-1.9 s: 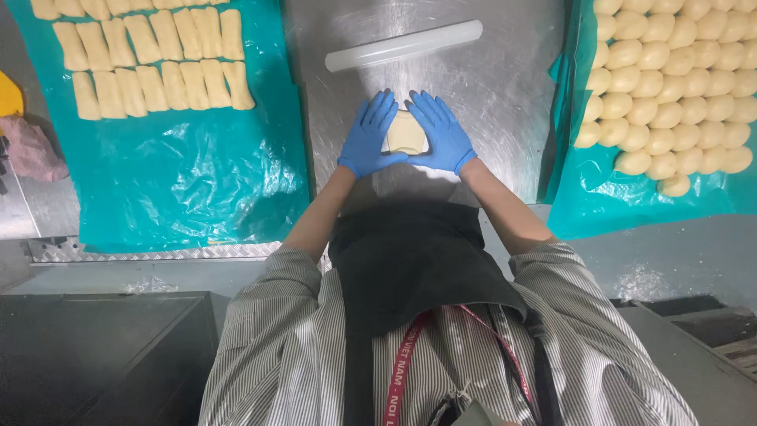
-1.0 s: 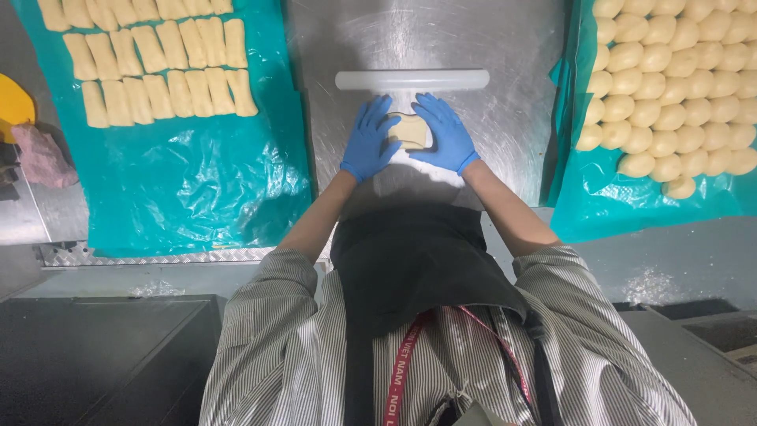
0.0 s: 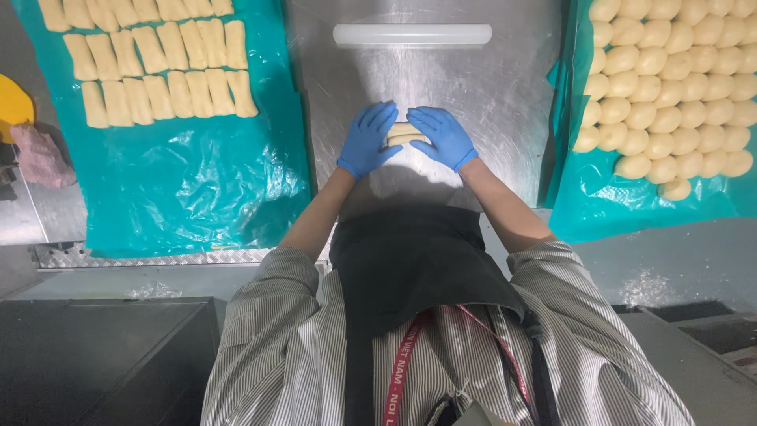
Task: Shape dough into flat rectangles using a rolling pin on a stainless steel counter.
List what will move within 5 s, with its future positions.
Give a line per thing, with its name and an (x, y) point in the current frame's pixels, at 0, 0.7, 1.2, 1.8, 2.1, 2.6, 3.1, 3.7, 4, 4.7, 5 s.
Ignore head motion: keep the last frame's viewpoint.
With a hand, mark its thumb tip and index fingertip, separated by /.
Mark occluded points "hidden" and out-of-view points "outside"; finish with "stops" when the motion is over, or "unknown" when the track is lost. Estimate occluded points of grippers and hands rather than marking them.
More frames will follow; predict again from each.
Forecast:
white rolling pin: (412, 34) (412, 34) (412, 34) (412, 34) (413, 147) (412, 154) (413, 156) (418, 140) (416, 136) (418, 118) (413, 108)
pale yellow dough piece: (405, 135) (401, 132) (375, 150) (351, 135) (259, 133) (257, 137) (256, 140) (265, 154) stops
pale yellow dough piece: (585, 140) (585, 140) (585, 140) (585, 140) (585, 140) (585, 140) (585, 140) (585, 140) (599, 157) (531, 190) (422, 154)
left hand: (402, 146)/(396, 113) (399, 134)/(397, 127) (374, 125)/(388, 132) (347, 133)/(358, 125) (258, 127)/(256, 116) (254, 128)/(250, 128) (249, 134)/(240, 128) (407, 162)/(411, 137) (403, 148)/(402, 122) (391, 118)/(388, 103) (410, 148)/(414, 135)
right hand: (412, 142)/(408, 117) (403, 140)/(404, 127) (392, 152)/(387, 145) (363, 147)/(363, 114) (384, 164)/(382, 134) (389, 166)/(382, 148) (391, 166)/(384, 147) (531, 130)/(548, 118) (599, 150)/(594, 165) (503, 209)/(515, 208) (434, 174)/(435, 156)

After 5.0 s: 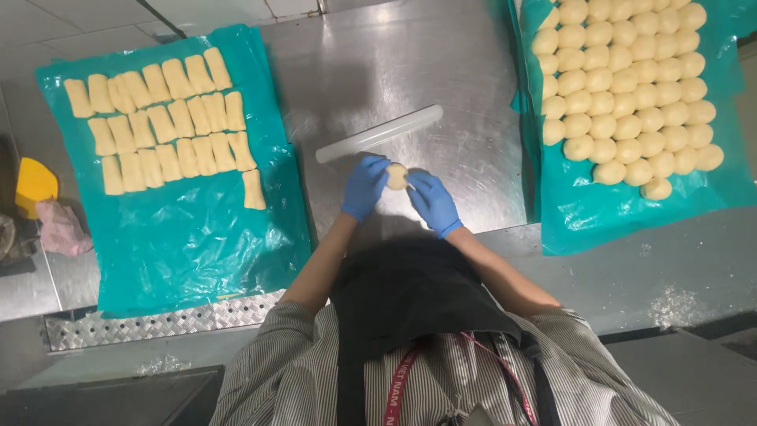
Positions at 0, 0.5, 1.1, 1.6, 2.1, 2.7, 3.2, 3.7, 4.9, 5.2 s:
white rolling pin: (380, 134) (380, 134) (383, 154) (392, 173) (379, 131) (387, 143) (393, 179) (391, 203) (366, 36) (366, 36)
pale yellow dough piece: (396, 176) (399, 178) (394, 176) (391, 175) (384, 149) (384, 149) (384, 149) (384, 149) (389, 179) (388, 178)
left hand: (387, 173)/(389, 161) (394, 189)/(394, 167) (370, 168)/(372, 144) (382, 191)/(367, 161) (363, 109)/(348, 84) (363, 105)/(350, 78) (378, 188)/(359, 159) (368, 227)/(372, 206) (388, 161)/(384, 139) (386, 161)/(383, 139)
right hand: (409, 193)/(407, 176) (404, 191)/(400, 164) (411, 159)/(401, 138) (406, 182)/(411, 145) (404, 147)/(390, 130) (399, 114)/(392, 89) (406, 191)/(413, 158) (414, 215)/(409, 201) (391, 156)/(386, 129) (398, 159)/(393, 140)

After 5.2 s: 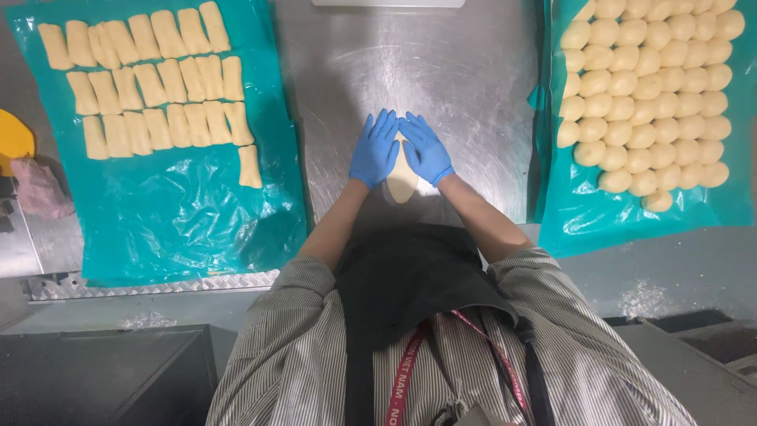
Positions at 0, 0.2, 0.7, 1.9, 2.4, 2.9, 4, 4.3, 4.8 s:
pale yellow dough piece: (401, 168) (404, 166) (401, 166) (405, 154) (400, 151) (400, 152) (396, 154) (389, 156) (386, 169)
left hand: (394, 144)/(393, 119) (395, 151)/(398, 139) (388, 154)/(384, 128) (402, 181)/(393, 134) (398, 172)/(384, 128) (394, 167)/(391, 142) (392, 161)/(390, 143) (389, 156)/(388, 148) (389, 171)/(394, 161)
right hand: (408, 142)/(404, 121) (411, 143)/(406, 123) (406, 156)/(404, 127) (403, 174)/(405, 129) (403, 164)/(406, 121) (403, 162)/(401, 137) (404, 157)/(396, 137) (397, 160)/(394, 146) (393, 170)/(387, 154)

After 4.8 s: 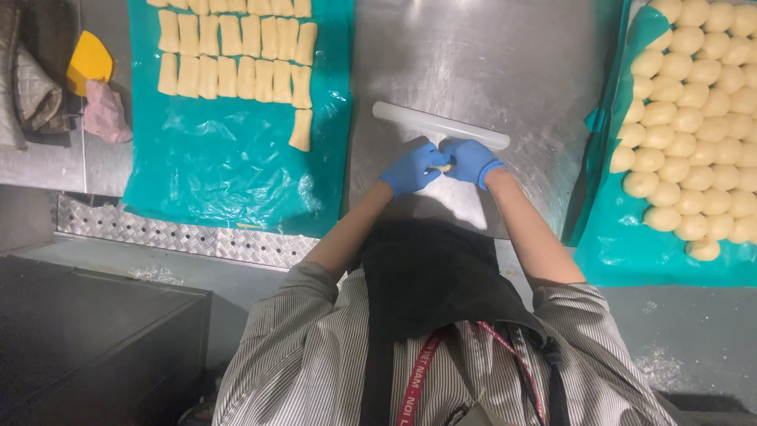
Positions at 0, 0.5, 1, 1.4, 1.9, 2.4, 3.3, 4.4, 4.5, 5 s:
white rolling pin: (441, 125) (441, 125) (418, 182) (419, 180) (421, 181) (421, 183) (442, 151) (433, 123) (441, 126) (435, 118)
pale yellow dough piece: (441, 167) (423, 168) (367, 120) (273, 121) (277, 123) (285, 126) (298, 137) stops
pale yellow dough piece: (661, 218) (661, 218) (661, 218) (661, 218) (661, 218) (661, 218) (661, 218) (540, 180) (475, 165) (443, 147)
left hand: (440, 171)/(447, 162) (432, 180)/(438, 162) (366, 124)/(362, 116) (273, 115)/(267, 107) (276, 116)/(275, 108) (286, 118)/(280, 113) (432, 166)/(440, 142) (424, 107)/(424, 105) (437, 119)/(439, 111) (433, 153)/(434, 130)
right hand: (442, 171)/(441, 155) (434, 169)/(430, 161) (415, 191)/(412, 162) (417, 190)/(415, 170) (420, 190)/(418, 172) (421, 189)/(417, 173) (529, 160)/(544, 141) (519, 198)/(544, 190) (474, 197)/(463, 180) (451, 157)/(451, 140)

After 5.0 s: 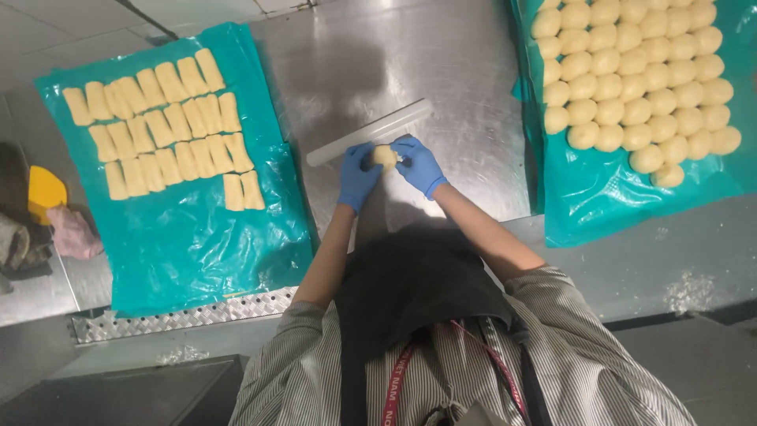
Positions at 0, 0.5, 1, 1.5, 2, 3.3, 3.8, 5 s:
white rolling pin: (369, 133) (370, 132) (387, 166) (386, 153) (375, 134) (400, 213) (378, 118) (376, 109)
left hand: (379, 165)/(372, 144) (354, 156)/(355, 137) (370, 182)/(366, 160) (370, 152)/(353, 118) (354, 99)/(337, 70) (380, 234)/(380, 212) (354, 101)/(338, 76) (353, 122)/(348, 117)
right hand: (395, 164)/(389, 148) (409, 140)/(399, 121) (411, 171)/(399, 152) (401, 137)/(405, 109) (399, 140)/(386, 119) (427, 215)/(420, 202) (397, 89)/(400, 49) unknown

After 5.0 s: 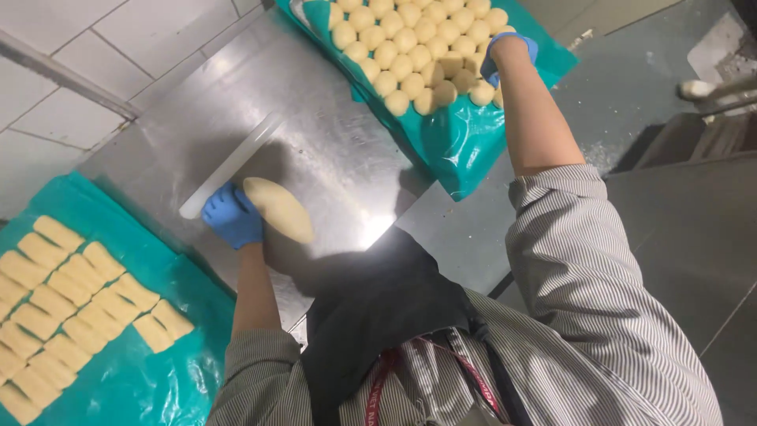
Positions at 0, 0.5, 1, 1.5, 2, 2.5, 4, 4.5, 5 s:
pale yellow dough piece: (279, 209) (279, 209) (279, 209) (279, 209) (279, 209) (279, 209) (277, 214) (286, 221) (288, 228)
left hand: (239, 188)/(232, 185) (239, 193)/(232, 190) (242, 201)/(234, 195) (403, 256)/(401, 209) (457, 293)/(473, 243) (444, 341)/(477, 338) (301, 216)/(301, 209) (258, 207)/(248, 197) (270, 207)/(255, 190)

